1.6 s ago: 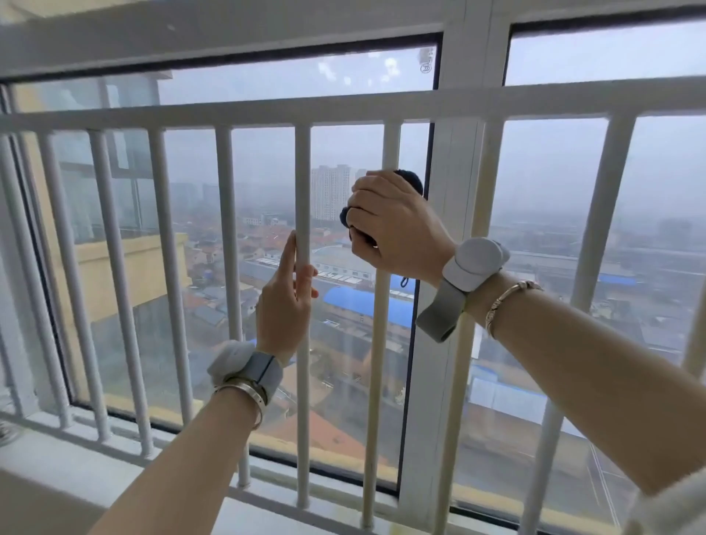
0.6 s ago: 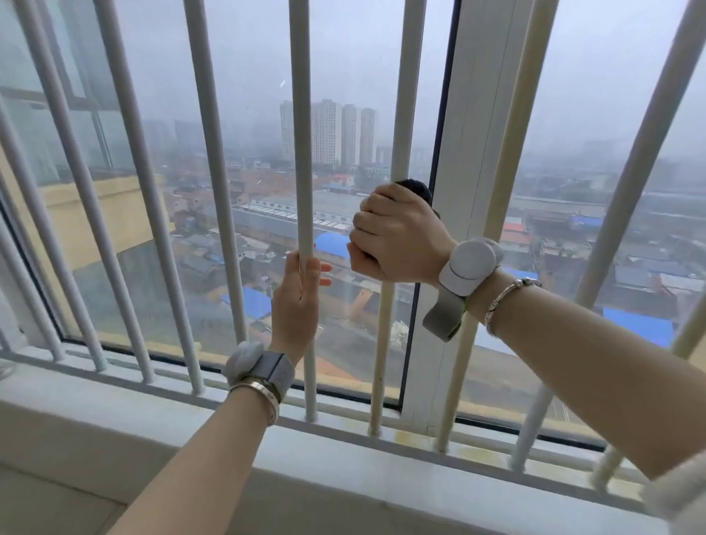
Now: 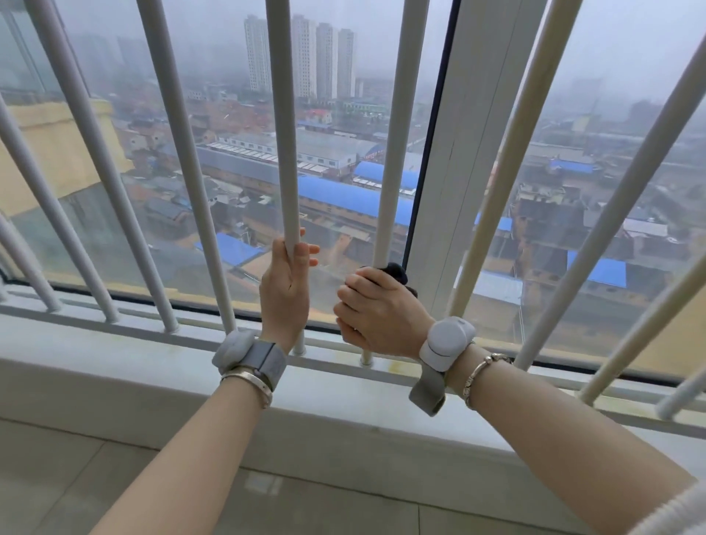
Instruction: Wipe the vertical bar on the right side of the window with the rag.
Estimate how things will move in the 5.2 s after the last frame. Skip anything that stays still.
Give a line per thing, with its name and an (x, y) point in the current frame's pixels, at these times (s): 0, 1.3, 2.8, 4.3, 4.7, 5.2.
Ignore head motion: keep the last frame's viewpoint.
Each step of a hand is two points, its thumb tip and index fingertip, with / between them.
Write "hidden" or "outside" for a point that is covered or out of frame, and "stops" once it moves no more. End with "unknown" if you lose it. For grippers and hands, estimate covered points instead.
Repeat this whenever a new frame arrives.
black rag: (388, 285) (335, 355) (468, 326) outside (501, 160) (492, 189)
left hand: (299, 243)/(305, 234) (304, 284)/(302, 296) (402, 257)/(376, 208) outside (432, 95)/(400, 31) (394, 213)/(390, 191)
right hand: (340, 305)/(352, 305) (330, 360)/(323, 342) (469, 341)/(450, 299) outside (474, 188)/(461, 181) (482, 200)/(452, 199)

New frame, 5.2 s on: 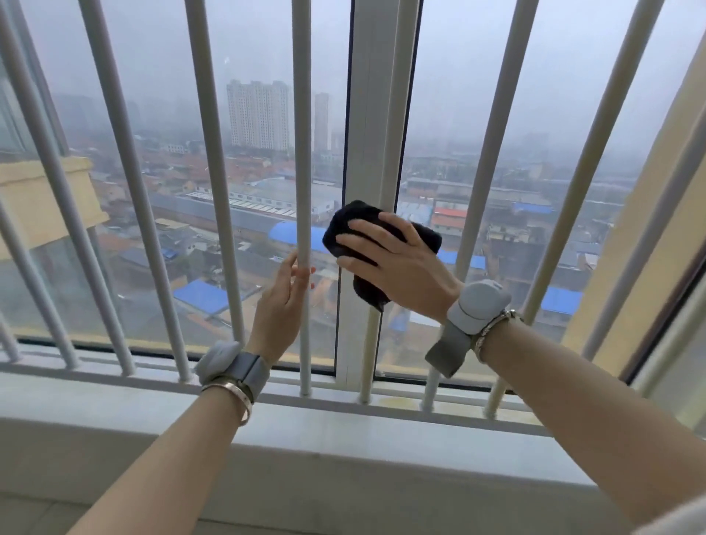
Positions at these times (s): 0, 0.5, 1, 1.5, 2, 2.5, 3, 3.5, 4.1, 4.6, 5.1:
black rag: (375, 245) (372, 310) (364, 386) (404, 376) (401, 401) (479, 434) (460, 400) (496, 440) (527, 420) (555, 444) (636, 242)
left hand: (305, 264)/(308, 246) (320, 316)/(321, 316) (315, 327)/(319, 328) (311, 360)/(315, 349) (376, 346)/(374, 342) (376, 348)/(374, 344) (376, 363)/(367, 340) (459, 346)/(439, 315) (455, 331)/(452, 334) (457, 336)/(450, 327) (522, 140)/(486, 83)
right hand: (366, 254)/(350, 252) (353, 334)/(344, 320) (375, 401)/(342, 387) (405, 387)/(406, 357) (399, 413)/(391, 393) (495, 462)/(477, 420) (479, 426)/(462, 402) (521, 478)/(498, 427) (528, 451)/(513, 411) (582, 430)/(566, 401) (670, 216)/(637, 192)

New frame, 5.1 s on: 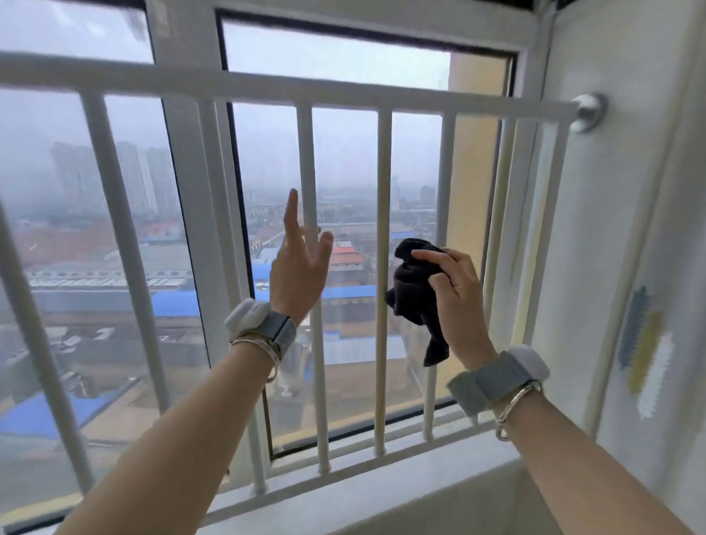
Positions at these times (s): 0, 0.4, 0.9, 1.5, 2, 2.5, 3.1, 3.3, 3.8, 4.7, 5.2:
black rag: (418, 292) (385, 148) (380, 174) (377, 309) (376, 412) (393, 423) (389, 466) (439, 468) (447, 443) (487, 406) (509, 220)
left hand: (328, 231)/(292, 190) (318, 197)/(292, 153) (318, 198)/(294, 157) (323, 297)/(306, 265) (337, 382)/(333, 373) (334, 392)/(329, 404) (333, 397)/(327, 400) (341, 415)/(324, 388) (389, 398)/(382, 386) (425, 375)/(426, 347) (453, 212)/(431, 180)
right hand: (430, 272)/(410, 257) (386, 136)/(376, 115) (374, 165)/(370, 148) (376, 307)/(370, 294) (371, 410)/(369, 404) (395, 419)/(377, 400) (392, 470)/(380, 456) (438, 461)/(429, 439) (447, 447)/(443, 426) (481, 392)/(484, 374) (513, 201)/(525, 185)

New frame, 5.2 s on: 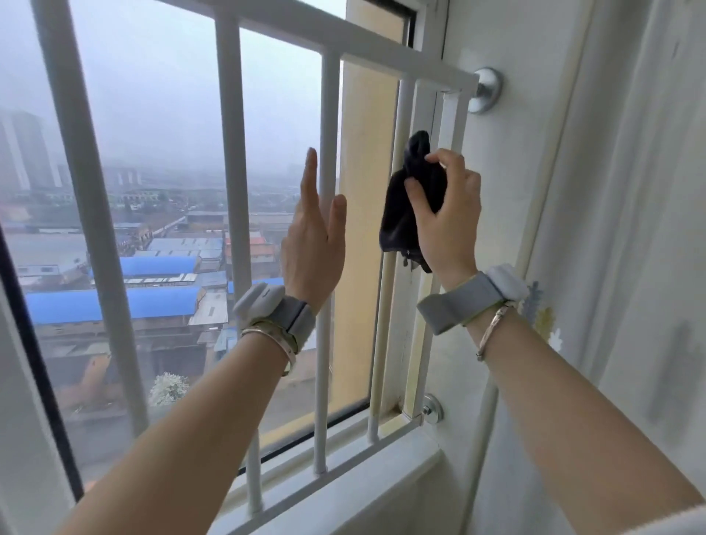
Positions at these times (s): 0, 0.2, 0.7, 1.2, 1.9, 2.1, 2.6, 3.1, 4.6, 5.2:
black rag: (409, 204) (399, 135) (388, 214) (374, 369) (400, 396) (378, 388) (412, 424) (407, 442) (455, 133) (436, 210)
left hand: (340, 190)/(309, 142) (335, 180)/(317, 132) (333, 226)/(315, 186) (332, 342)/(325, 317) (333, 387)/(327, 361) (333, 387)/(327, 361) (331, 387)/(323, 362) (333, 388)/(319, 361) (400, 195)/(390, 157) (401, 271)/(383, 240)
right hand: (413, 180)/(427, 161) (394, 121)/(403, 99) (378, 189)/(379, 184) (365, 356)/(364, 346) (391, 380)/(397, 359) (375, 374)/(384, 358) (421, 433)/(411, 408) (421, 429)/(397, 402) (445, 119)/(448, 97) (427, 201)/(430, 177)

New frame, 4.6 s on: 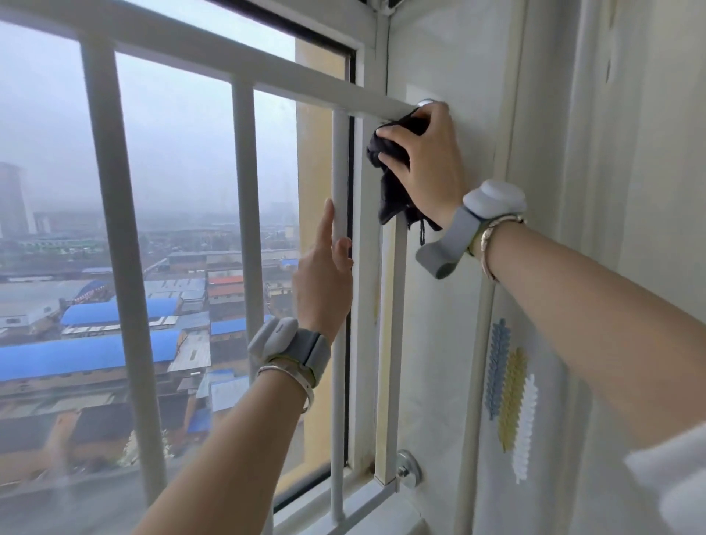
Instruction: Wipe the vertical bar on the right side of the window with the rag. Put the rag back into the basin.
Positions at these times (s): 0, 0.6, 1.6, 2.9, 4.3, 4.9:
black rag: (397, 168) (388, 247) (382, 475) (385, 498) (353, 503) (294, 275)
left hand: (341, 234)/(327, 194) (349, 320)/(327, 285) (343, 451)/(345, 442) (342, 451)/(343, 446) (331, 480)/(324, 453) (230, 206)/(219, 191)
right hand: (384, 153)/(387, 131) (377, 238)/(378, 213) (387, 484)/(373, 459) (374, 513)/(386, 474) (376, 484)/(389, 479) (361, 292)/(444, 320)

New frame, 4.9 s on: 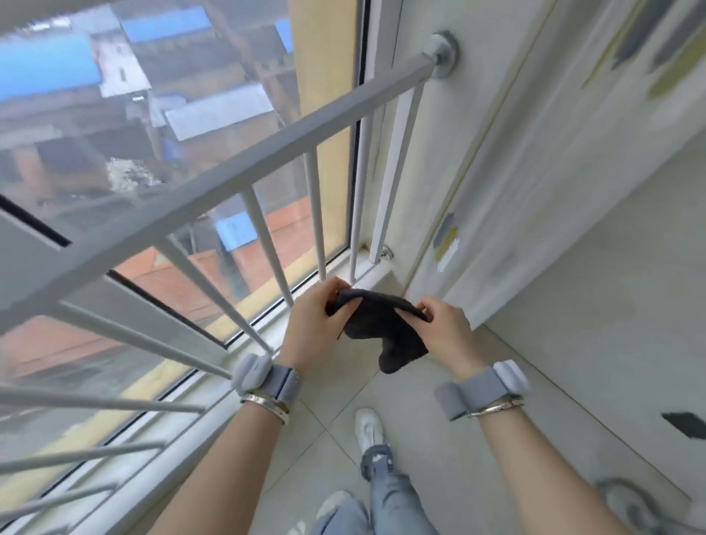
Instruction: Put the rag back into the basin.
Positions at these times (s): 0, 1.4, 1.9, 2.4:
black rag: (382, 323) outside outside outside
left hand: (357, 298)/(355, 298) outside outside outside
right hand: (395, 310)/(417, 325) outside outside outside

